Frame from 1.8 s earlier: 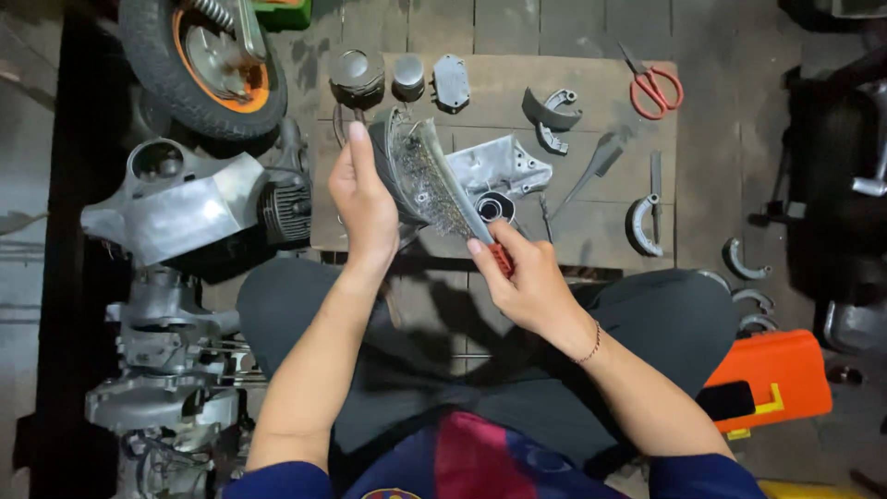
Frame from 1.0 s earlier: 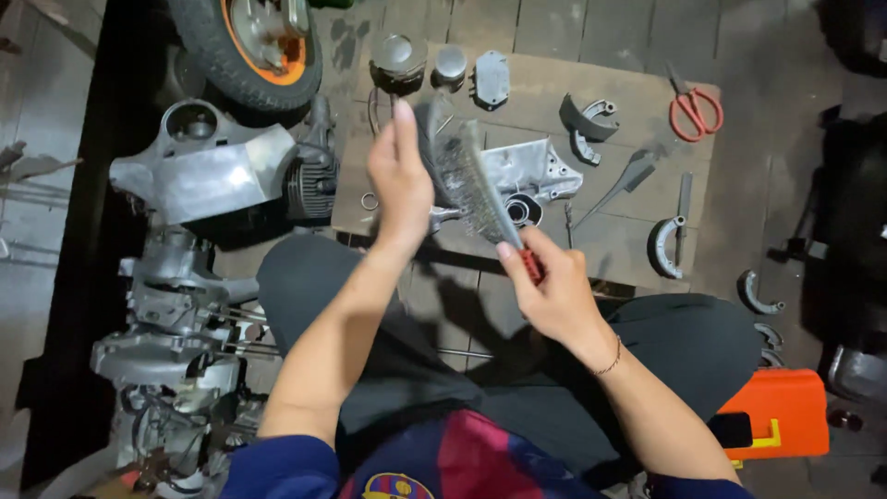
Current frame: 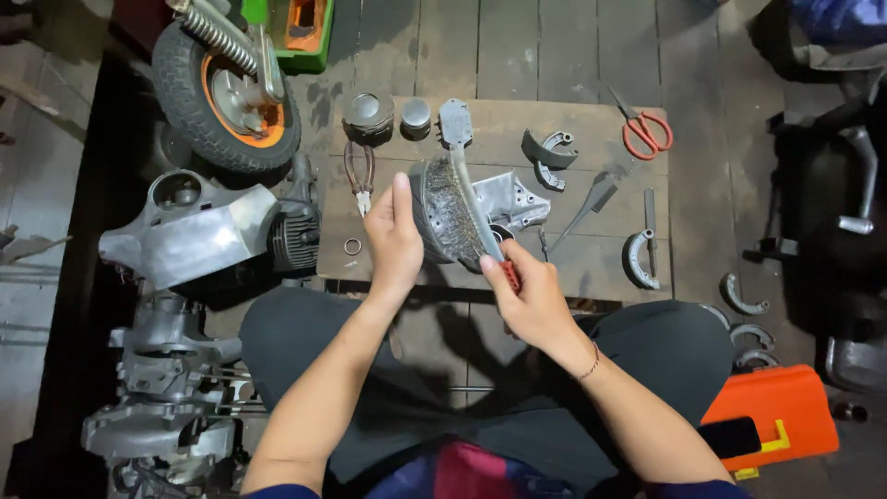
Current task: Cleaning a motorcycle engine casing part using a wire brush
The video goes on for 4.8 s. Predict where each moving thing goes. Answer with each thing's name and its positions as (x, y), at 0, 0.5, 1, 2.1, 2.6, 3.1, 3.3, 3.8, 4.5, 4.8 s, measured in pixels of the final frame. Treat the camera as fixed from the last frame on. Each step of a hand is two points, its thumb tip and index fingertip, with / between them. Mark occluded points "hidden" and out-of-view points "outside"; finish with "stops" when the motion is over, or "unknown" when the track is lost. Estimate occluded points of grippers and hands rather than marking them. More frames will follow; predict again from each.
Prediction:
wire brush with red handle: (484, 230) (496, 220) (485, 232) (542, 198) (536, 205) (573, 191) (585, 191) (555, 196) (574, 180) (567, 176)
curved metal brake shoe: (421, 215) (385, 192) (424, 213) (408, 203) (458, 205) (495, 204) (514, 195) (480, 221) (494, 238) (493, 226)
left hand: (394, 187)/(417, 210) (354, 157)/(385, 174) (399, 185)/(420, 205) (390, 163)/(410, 199) (424, 184)/(440, 193) (490, 229)/(503, 235) (502, 232)/(512, 242) (397, 188)/(491, 193) (456, 223)/(531, 243) (444, 196)/(520, 227)
right hand: (489, 264)/(496, 278) (501, 259)/(509, 275) (496, 261)/(499, 281) (540, 236)/(524, 251) (529, 230)/(517, 240) (515, 231)/(542, 223) (528, 222)/(552, 219) (505, 241)/(526, 231) (529, 244)/(556, 226) (526, 230)/(550, 221)

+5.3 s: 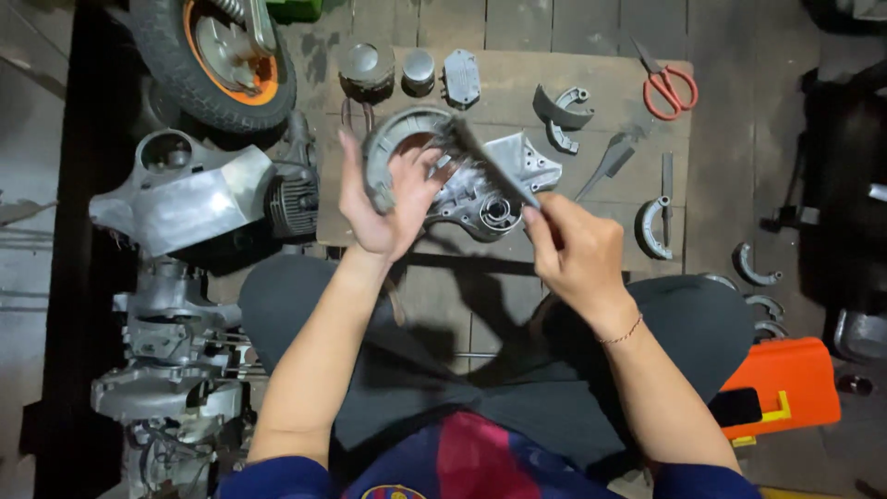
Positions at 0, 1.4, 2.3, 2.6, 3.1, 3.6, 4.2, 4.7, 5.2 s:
wire brush with red handle: (516, 187) (487, 212) (487, 212) (506, 186) (489, 210) (479, 209) (508, 177) (575, 145) (568, 150)
curved metal brake shoe: (384, 139) (405, 135) (403, 134) (411, 138) (401, 135) (404, 137) (417, 147) (384, 129) (392, 126)
left hand: (333, 130)/(410, 130) (377, 146)/(419, 106) (378, 145)/(414, 106) (383, 130)/(421, 98) (369, 142)/(410, 104) (381, 143)/(419, 106) (397, 138)/(435, 109) (334, 130)/(402, 144) (349, 134)/(411, 129)
right hand: (528, 211)/(529, 210) (501, 234)/(509, 253) (500, 231)/(506, 250) (516, 212)/(520, 232) (493, 224)/(500, 247) (487, 234)/(498, 256) (518, 202)/(525, 227) (571, 174)/(554, 201) (564, 176)/(544, 198)

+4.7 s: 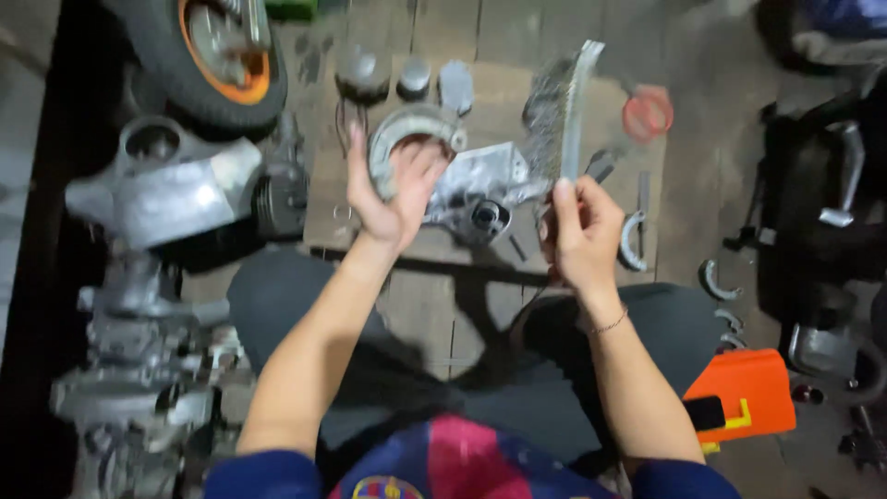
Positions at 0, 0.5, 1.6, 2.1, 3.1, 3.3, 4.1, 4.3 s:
wire brush with red handle: (568, 155) (561, 160) (473, 213) (482, 213) (493, 229) (483, 233) (489, 202) (480, 212)
curved metal brake shoe: (392, 129) (395, 129) (406, 135) (417, 146) (428, 179) (423, 168) (417, 163) (412, 166)
left hand: (343, 127)/(408, 145) (354, 134)/(413, 132) (381, 133)/(417, 105) (394, 139)/(426, 113) (407, 170)/(444, 140) (399, 170)/(436, 144) (401, 154)/(434, 134) (388, 156)/(424, 131)
right hand: (564, 182)/(546, 207) (557, 184)/(537, 204) (479, 231)/(489, 257) (487, 240)/(498, 262) (499, 250)/(508, 274) (485, 258)/(496, 278) (493, 223)/(504, 240) (484, 230)/(495, 247)

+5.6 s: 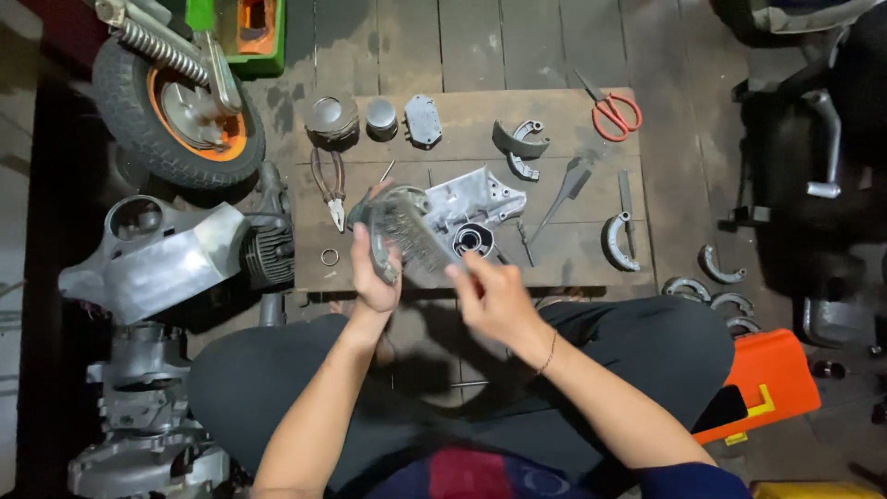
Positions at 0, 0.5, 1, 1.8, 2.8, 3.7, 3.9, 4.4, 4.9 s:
wire brush with red handle: (448, 255) (461, 234) (500, 211) (480, 221) (461, 231) (445, 264) (460, 249) (456, 255) (454, 262)
curved metal brake shoe: (378, 219) (386, 220) (445, 247) (444, 256) (433, 253) (379, 209) (397, 228) (402, 236) (395, 224)
left hand: (355, 225)/(376, 186) (353, 213)/(382, 230) (452, 269)/(446, 210) (422, 234)/(440, 234) (411, 223)/(431, 240) (350, 206)/(383, 215) (370, 213)/(397, 229) (383, 202)/(403, 230) (371, 215)/(399, 216)
right hand: (452, 272)/(468, 291) (461, 261)/(477, 281) (478, 234)/(480, 246) (453, 258)/(466, 249) (450, 267)/(458, 266) (455, 283)/(465, 305) (464, 269)/(470, 288) (459, 275)/(459, 293) (456, 280)/(466, 299)

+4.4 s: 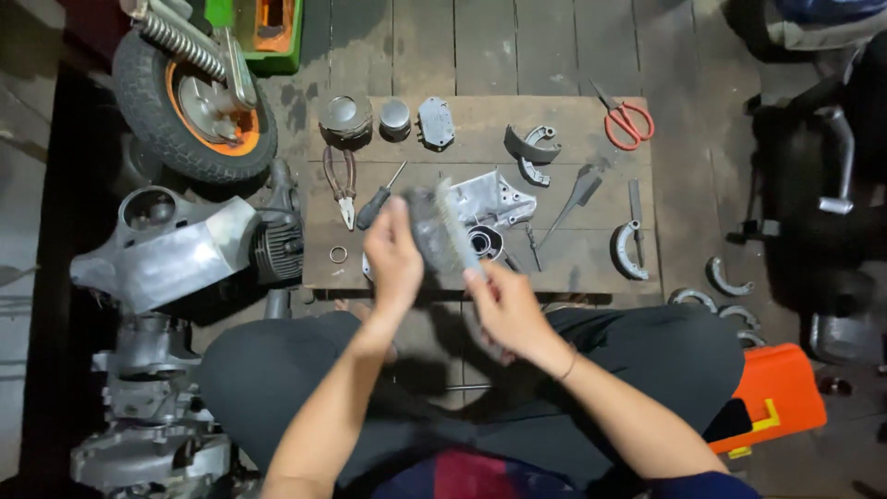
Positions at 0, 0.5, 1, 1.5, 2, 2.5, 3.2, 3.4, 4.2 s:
wire brush with red handle: (467, 256) (465, 263) (480, 247) (459, 266) (478, 255) (469, 266) (458, 279) (474, 259) (480, 254)
curved metal brake shoe: (414, 236) (407, 224) (424, 241) (399, 216) (417, 227) (401, 228) (397, 211) (414, 235) (423, 238)
left hand: (397, 201)/(415, 230) (385, 213)/(412, 216) (404, 215)/(427, 230) (375, 197)/(398, 199) (393, 215)/(430, 228) (377, 216)/(409, 225) (365, 200)/(403, 205) (390, 213)/(423, 220) (398, 216)/(426, 226)
right hand: (469, 277)/(469, 295) (466, 281)/(475, 301) (480, 264)/(484, 282) (465, 290)/(478, 304) (480, 274)/(491, 293) (471, 292)/(480, 308) (460, 298)/(471, 312) (472, 281)/(477, 295) (481, 275)/(490, 290)

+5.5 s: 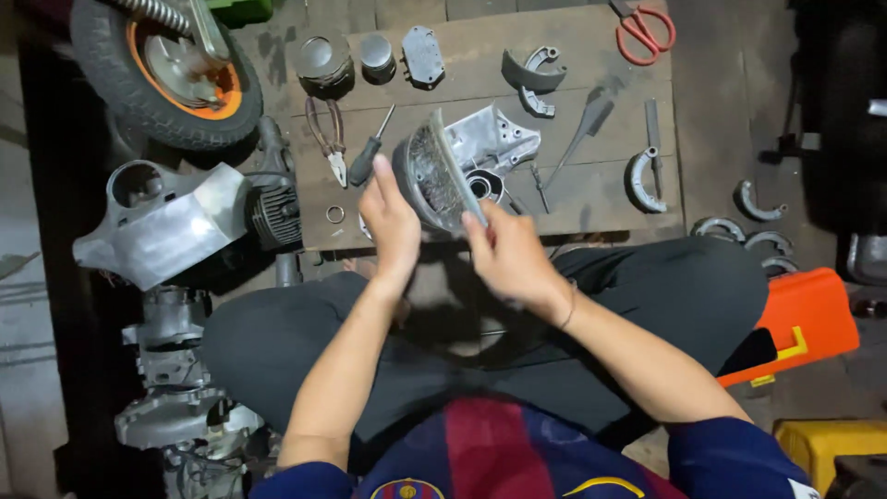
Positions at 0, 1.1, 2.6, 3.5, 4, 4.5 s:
wire brush with red handle: (468, 198) (521, 143) (459, 217) (486, 186) (511, 167) (510, 164)
curved metal brake shoe: (406, 183) (402, 176) (384, 164) (424, 182) (453, 190) (454, 191)
left hand: (378, 164)/(412, 177) (366, 160)/(409, 168) (367, 150)/(391, 150) (428, 183)/(436, 195) (461, 196)/(460, 205) (458, 197)/(458, 207)
right hand: (468, 219)/(474, 231) (515, 170)/(499, 194) (462, 238)/(476, 262) (482, 211)/(485, 234) (503, 200)/(501, 228) (504, 194)/(502, 220)

